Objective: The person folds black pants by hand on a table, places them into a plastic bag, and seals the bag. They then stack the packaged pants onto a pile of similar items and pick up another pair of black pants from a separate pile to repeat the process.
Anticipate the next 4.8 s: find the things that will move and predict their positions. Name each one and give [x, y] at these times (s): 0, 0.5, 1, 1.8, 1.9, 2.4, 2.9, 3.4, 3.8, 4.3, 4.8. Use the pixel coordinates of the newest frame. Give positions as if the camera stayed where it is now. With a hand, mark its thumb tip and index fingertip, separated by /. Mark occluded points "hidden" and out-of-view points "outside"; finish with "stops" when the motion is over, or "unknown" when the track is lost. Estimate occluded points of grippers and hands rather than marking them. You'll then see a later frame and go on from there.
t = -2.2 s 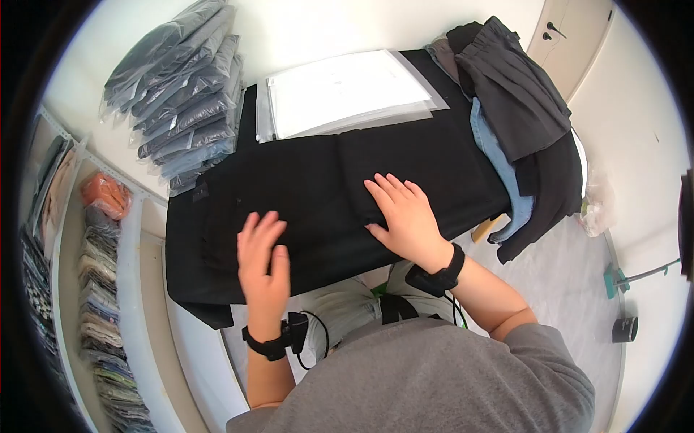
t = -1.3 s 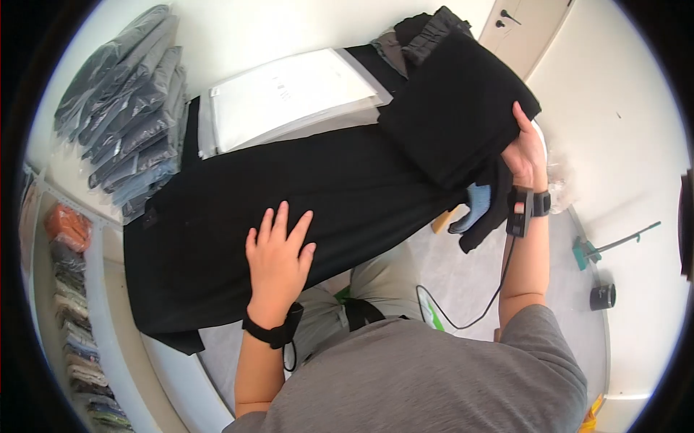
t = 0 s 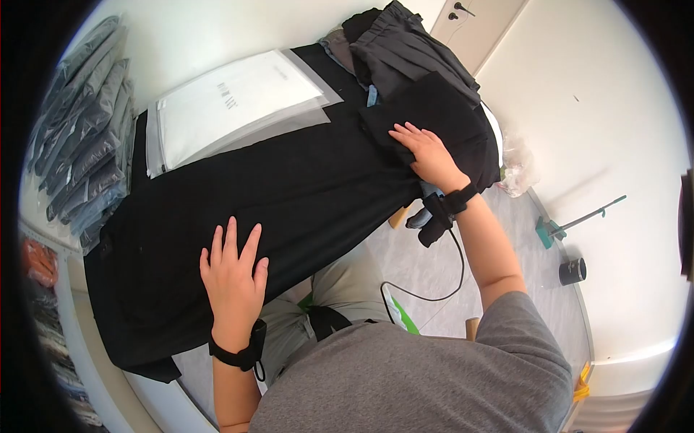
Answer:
black pants: [298, 184] [295, 185] [296, 187] [299, 187] [296, 185] [217, 214] [221, 217] [225, 216] [225, 213] [209, 220] [214, 216]
right hand: [414, 159]/[394, 131] [385, 181]/[368, 147] [428, 139]/[428, 115] [438, 131]/[432, 127] [443, 125]/[433, 120] [274, 230]/[252, 198] [344, 204]/[330, 165] [346, 201]/[318, 180] [349, 208]/[323, 183] [247, 278]/[220, 240] [247, 275]/[222, 243]

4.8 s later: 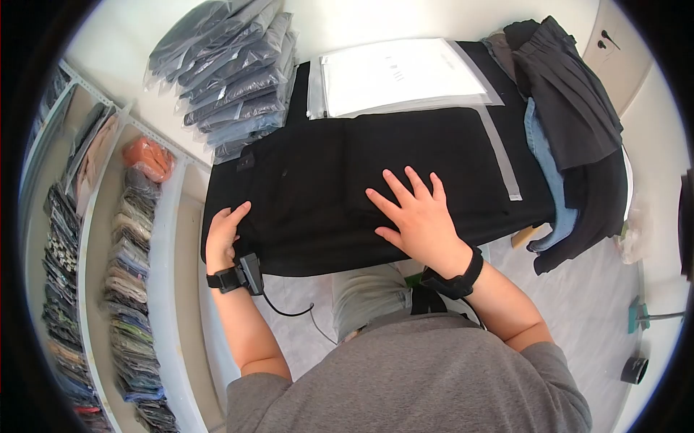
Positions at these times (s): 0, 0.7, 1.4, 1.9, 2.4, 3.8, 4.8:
black pants: [367, 169] [422, 163] [423, 157] [420, 159] [420, 158] [379, 171] [361, 175]
left hand: [250, 204]/[239, 210] [387, 175]/[385, 136] [407, 233]/[430, 194] [411, 234]/[433, 189] [408, 222]/[432, 187] [254, 225]/[266, 206] [240, 204]/[244, 198]
right hand: [383, 228]/[372, 192] [386, 229]/[386, 180] [472, 146]/[472, 133] [487, 154]/[499, 137] [490, 159]/[496, 146] [485, 166]/[496, 150] [377, 198]/[379, 167]

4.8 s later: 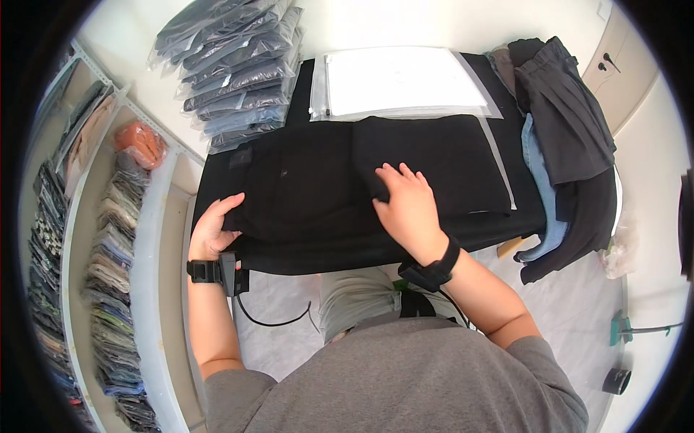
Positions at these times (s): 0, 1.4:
black pants: [363, 175] [424, 155]
left hand: [236, 196]/[240, 190] [412, 206]/[425, 164]
right hand: [377, 199]/[382, 169] [507, 149]/[493, 133]

